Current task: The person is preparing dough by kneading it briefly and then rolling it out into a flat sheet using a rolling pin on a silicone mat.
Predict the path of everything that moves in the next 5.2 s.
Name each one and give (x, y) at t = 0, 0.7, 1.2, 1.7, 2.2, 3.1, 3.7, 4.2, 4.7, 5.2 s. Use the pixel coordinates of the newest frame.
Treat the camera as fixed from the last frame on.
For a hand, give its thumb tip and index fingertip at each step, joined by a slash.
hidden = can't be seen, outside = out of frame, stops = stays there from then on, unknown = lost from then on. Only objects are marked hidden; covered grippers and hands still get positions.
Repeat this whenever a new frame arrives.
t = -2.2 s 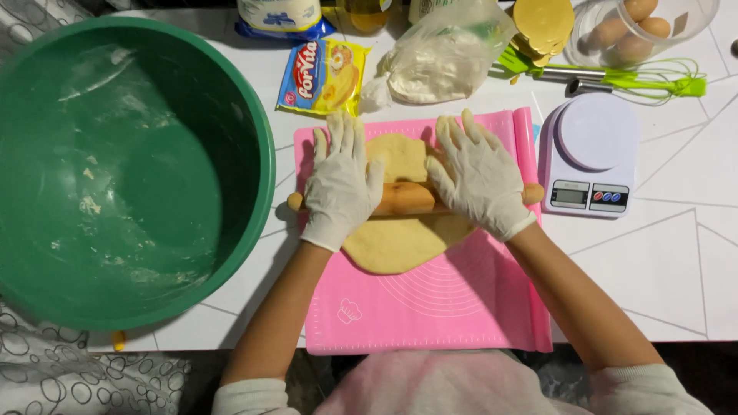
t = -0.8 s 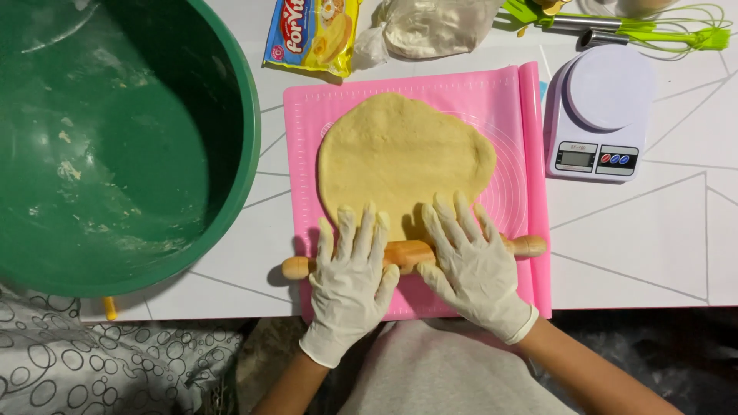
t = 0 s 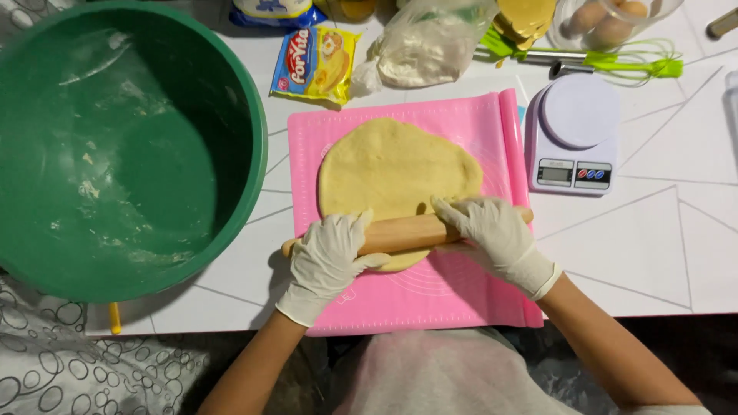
wooden rolling pin: (408, 233) (401, 136) (405, 171) (411, 202) (416, 226) (418, 224) (393, 200) (389, 145) (389, 124) (394, 146)
left hand: (387, 254)/(369, 205) (371, 93)/(353, 64) (392, 168)/(369, 124) (392, 155)/(374, 118) (410, 203)/(387, 153) (405, 215)/(386, 179) (380, 214)/(367, 170) (367, 100)/(340, 52) (362, 54)/(331, 12) (373, 112)/(344, 70)
right hand: (442, 245)/(435, 196) (405, 96)/(426, 99) (413, 159)/(422, 117) (433, 133)/(430, 105) (423, 186)/(429, 141) (415, 216)/(419, 186) (409, 214)/(405, 161) (409, 89)/(431, 118) (417, 45)/(440, 76) (409, 118)/(421, 123)

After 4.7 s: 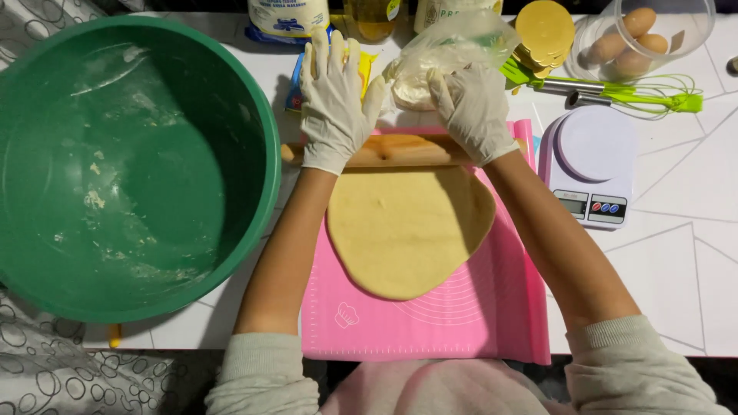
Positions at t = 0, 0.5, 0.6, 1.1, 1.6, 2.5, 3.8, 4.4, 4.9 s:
wooden rolling pin: (404, 150) (408, 174) (408, 161) (406, 166) (407, 176) (412, 236) (411, 253) (408, 287) (412, 253)
left hand: (381, 80)/(351, 37) (388, 139)/(362, 96) (388, 109)/(354, 65) (394, 123)/(361, 75) (392, 122)/(356, 72) (401, 177)/(383, 130) (405, 219)/(383, 165) (406, 304)/(389, 252) (405, 286)/(394, 228)
right hand: (436, 74)/(457, 106) (425, 148)/(436, 152) (432, 107)/(451, 128) (418, 128)/(445, 143) (407, 125)/(420, 119) (426, 177)/(439, 137) (418, 222)/(431, 181) (417, 315)/(431, 257) (438, 276)/(428, 230)

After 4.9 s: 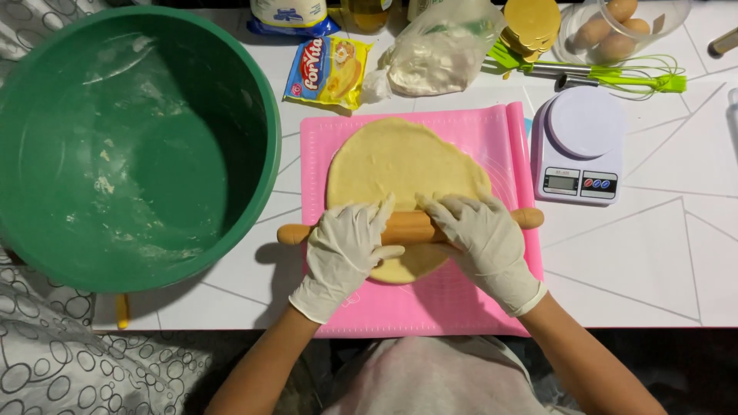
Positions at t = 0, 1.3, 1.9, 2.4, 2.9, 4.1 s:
wooden rolling pin: (411, 227) (401, 151) (404, 150) (405, 130) (408, 167) (422, 226)
left hand: (404, 257)/(392, 201) (385, 124)/(365, 86) (386, 125)/(367, 82) (390, 88)/(357, 44) (396, 128)/(374, 87) (422, 231)/(401, 180)
right hand: (437, 252)/(425, 205) (410, 146)/(419, 106) (416, 138)/(418, 118) (419, 90)/(437, 110) (422, 105)/(438, 102) (450, 203)/(464, 150)

